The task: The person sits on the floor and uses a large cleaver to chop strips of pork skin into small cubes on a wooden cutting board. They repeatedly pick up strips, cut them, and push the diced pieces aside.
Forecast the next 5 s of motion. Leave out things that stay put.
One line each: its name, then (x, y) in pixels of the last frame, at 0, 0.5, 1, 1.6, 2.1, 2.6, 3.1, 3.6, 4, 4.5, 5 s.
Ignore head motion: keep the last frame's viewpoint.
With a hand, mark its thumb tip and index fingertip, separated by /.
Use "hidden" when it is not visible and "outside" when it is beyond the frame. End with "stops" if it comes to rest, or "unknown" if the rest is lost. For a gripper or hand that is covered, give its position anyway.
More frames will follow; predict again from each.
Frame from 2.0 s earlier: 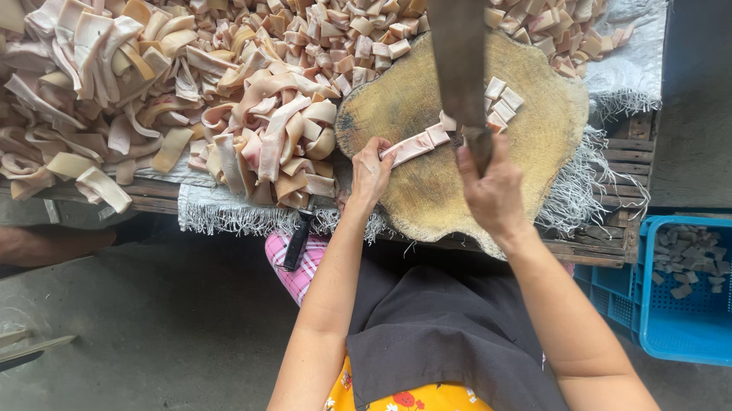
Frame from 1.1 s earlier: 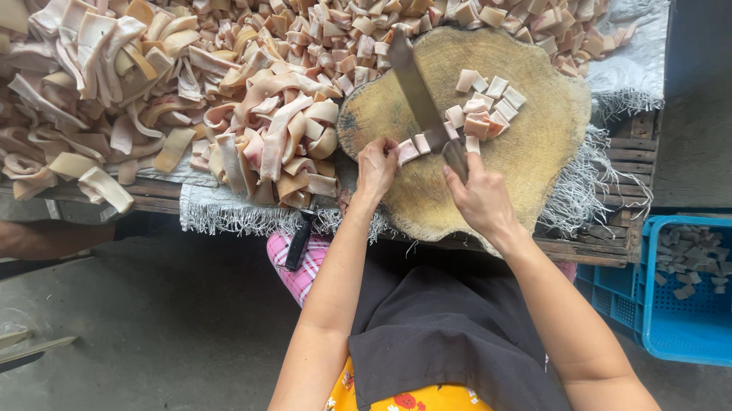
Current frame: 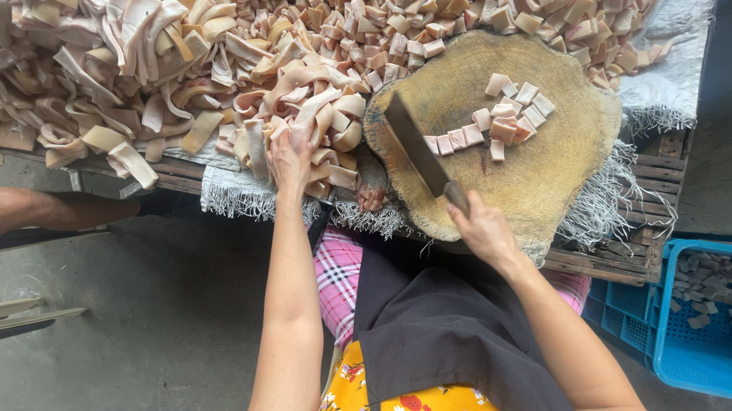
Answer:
large steel cleaver: (420, 150) (511, 120) (499, 106) (473, 107) (554, 73) (562, 86) (468, 109) (450, 113) (500, 64) (487, 68) (478, 71)
pork skin strip: hidden (347, 105) (426, 142) (420, 148) (424, 149) (427, 145) (422, 146) (423, 145) (429, 143) (425, 146) (424, 148)
small heap of diced pork skin: (512, 112) (547, 114) (539, 113) stops
left hand: (308, 144)/(285, 129) (351, 106)/(353, 103) (396, 150)/(391, 146) (393, 150)/(389, 146) (396, 155)/(392, 150) (398, 152)/(394, 148) (395, 150)/(392, 147) (403, 146)/(399, 140) (415, 144)/(409, 139) (407, 147)/(405, 141) (408, 146)/(404, 142)
right hand: (451, 207)/(464, 205) (513, 184)/(527, 193) (506, 178)/(520, 181) (488, 170)/(489, 177) (546, 154)/(540, 158) (549, 175)/(558, 182) (485, 174)/(498, 172) (463, 172)/(482, 168) (493, 153)/(503, 151) (488, 153)/(503, 142) (488, 154)/(505, 138)

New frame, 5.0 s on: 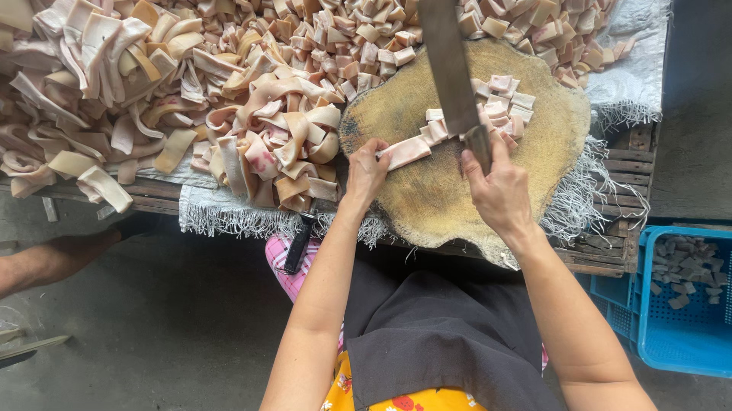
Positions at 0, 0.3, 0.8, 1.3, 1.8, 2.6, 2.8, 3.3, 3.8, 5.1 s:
large steel cleaver: (451, 74) (417, 121) (413, 111) (419, 84) (424, 98) (476, 121) (474, 121) (464, 111) (432, 116) (434, 87)
pork skin strip: hidden hidden hidden hidden hidden (354, 94) (413, 145) (407, 152) stops
left hand: (388, 151)/(384, 146) (392, 151)/(387, 147) (393, 150)/(390, 144) (375, 148)/(373, 138) (363, 148)/(358, 137) (358, 132)/(358, 113) (409, 161)/(389, 129) (376, 155)/(368, 150) (373, 159)/(369, 154) (391, 152)/(388, 149)
right hand: (465, 156)/(482, 138) (435, 181)/(453, 174) (433, 177)/(449, 173) (439, 175)/(451, 172) (446, 179)/(457, 178) (484, 182)/(498, 195) (480, 183)/(494, 193) (475, 181)/(489, 182) (454, 175)/(471, 174) (454, 168)/(466, 163)

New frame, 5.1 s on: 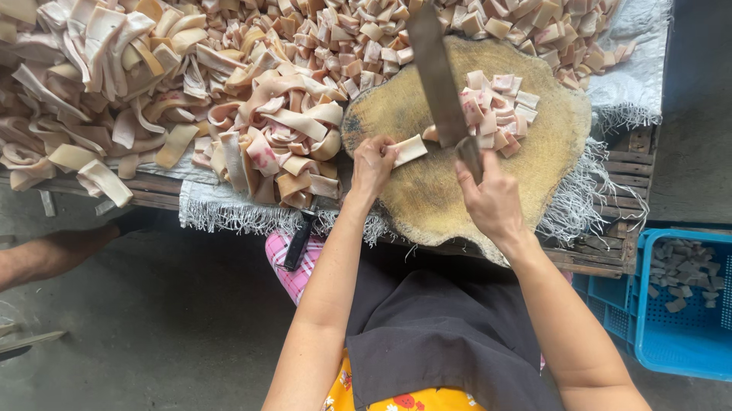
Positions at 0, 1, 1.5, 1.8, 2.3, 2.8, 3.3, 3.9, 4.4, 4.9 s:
large steel cleaver: (439, 82) (395, 123) (403, 106) (398, 137) (375, 122) (464, 102) (421, 131) (472, 117) (432, 97) (442, 76)
pork skin strip: hidden hidden hidden hidden hidden hidden hidden (410, 139) (407, 153) (405, 154)
left hand: (394, 148)/(391, 145) (391, 148)/(384, 142) (391, 151)/(382, 140) (391, 150)/(384, 143) (394, 157)/(386, 140) (401, 146)/(396, 118) (307, 128)/(310, 115) (395, 144)/(390, 131) (381, 159)/(376, 156) (383, 160)/(379, 156)
right hand: (458, 164)/(470, 159) (418, 185)/(436, 182) (425, 165)/(435, 171) (428, 199)/(446, 194) (406, 178)/(423, 174) (464, 179)/(472, 180) (446, 192)/(457, 190) (477, 181)/(488, 190) (449, 172)/(464, 169) (450, 165)/(465, 160)

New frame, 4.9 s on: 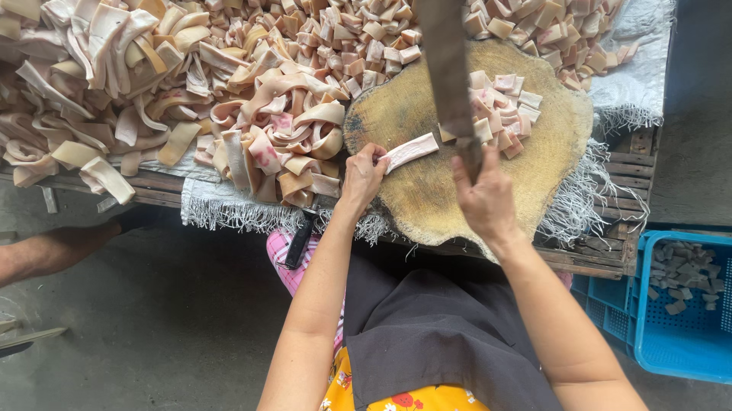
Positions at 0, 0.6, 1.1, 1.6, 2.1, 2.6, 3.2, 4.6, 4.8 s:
large steel cleaver: (448, 74) (426, 82) (435, 81) (424, 98) (413, 135) (478, 120) (470, 91) (456, 72) (430, 119)
pork skin strip: hidden hidden hidden hidden hidden (324, 150) (415, 145) (412, 147) (407, 150)
small heap of diced pork skin: (502, 112) (502, 112) (502, 112) (502, 112) (502, 112) (519, 116) (504, 115) stops
left hand: (387, 158)/(383, 154) (393, 156)/(389, 152) (388, 151)/(386, 146) (366, 143)/(365, 138) (307, 164)/(302, 149) (318, 134)/(309, 141) (385, 146)/(378, 143) (390, 149)/(385, 145) (390, 148)/(385, 145)
right hand: (455, 164)/(470, 159) (441, 170)/(457, 168) (450, 172)/(466, 162) (443, 174)/(454, 176) (444, 192)/(457, 191) (486, 182)/(500, 190) (482, 170)/(497, 166) (458, 158)/(473, 155) (452, 180)/(464, 183)

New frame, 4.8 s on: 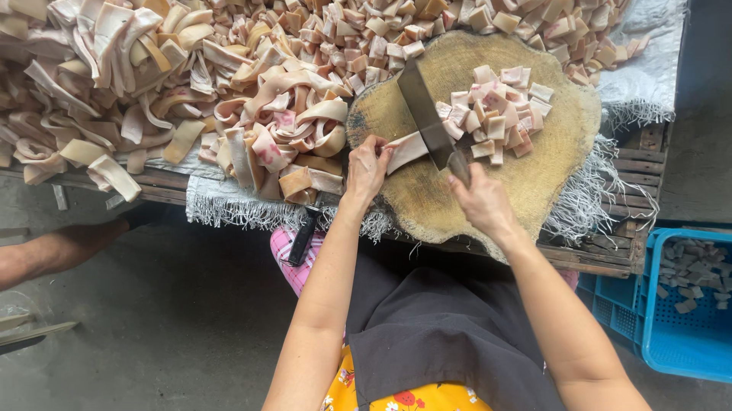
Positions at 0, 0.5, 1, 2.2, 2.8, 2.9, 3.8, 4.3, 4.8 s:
large steel cleaver: (428, 119) (415, 124) (408, 99) (410, 119) (406, 127) (401, 143) (476, 120) (466, 79) (445, 81)
pork skin strip: (295, 182) (295, 182) (295, 182) (295, 182) (298, 179) (296, 179) (425, 149) (407, 152) (398, 145)
small heap of diced pork skin: (502, 112) (502, 112) (502, 112) (502, 112) (502, 112) (502, 112) (523, 112) (503, 115) (503, 115)
left hand: (389, 148)/(384, 145) (391, 147)/(387, 143) (395, 147)/(390, 144) (408, 160)/(402, 146) (282, 186)/(278, 166) (280, 197)/(274, 174) (402, 155)/(395, 150) (376, 154)/(372, 150) (379, 153)/(375, 152)
right hand: (451, 180)/(463, 182) (437, 181)/(454, 177) (433, 176)/(449, 171) (432, 184)/(450, 182) (438, 197)/(452, 191) (434, 201)/(449, 196) (484, 184)/(497, 193) (468, 167)/(483, 159) (464, 167)/(478, 163)

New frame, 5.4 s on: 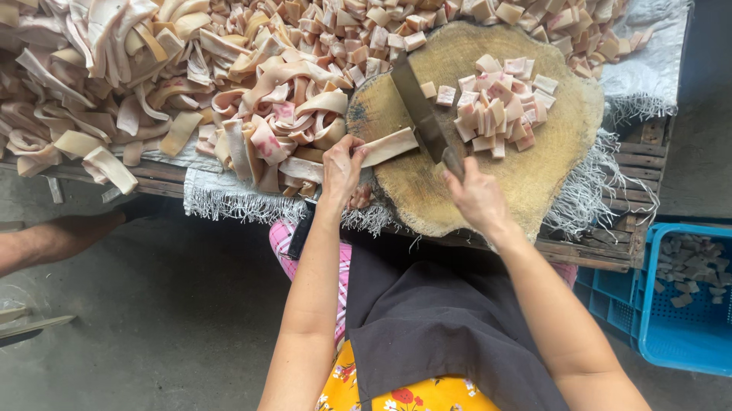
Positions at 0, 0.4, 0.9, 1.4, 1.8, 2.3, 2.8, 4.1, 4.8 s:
large steel cleaver: (421, 111) (480, 69) (450, 71) (437, 100) (415, 124) (426, 80) (446, 83) (479, 109) (473, 107)
pork skin strip: (387, 147) (413, 142) (408, 141) (409, 143) (408, 150) (409, 146) (409, 146) hidden hidden
pork skin strip: (302, 169) (302, 169) (302, 169) (302, 169) (302, 169) (302, 169) (302, 169) (428, 122) (407, 142)
small heap of diced pork skin: (503, 104) (503, 104) (503, 104) (503, 104) (503, 104) (503, 104) (503, 104) (523, 99) (517, 100)
left hand: (365, 149)/(362, 144) (388, 145)/(382, 143) (390, 143)/(386, 141) (395, 142)/(392, 140) (398, 141)/(397, 140) (393, 140)/(391, 133) (351, 144)/(349, 132) (396, 108)/(389, 94) (370, 149)/(363, 143)
right hand: (446, 173)/(462, 175) (478, 159)/(494, 151) (466, 158)/(481, 156) (461, 170)/(475, 169) (441, 184)/(458, 181) (444, 179)/(460, 169) (460, 175)/(470, 172) (491, 177)/(510, 181) (485, 174)/(499, 180)

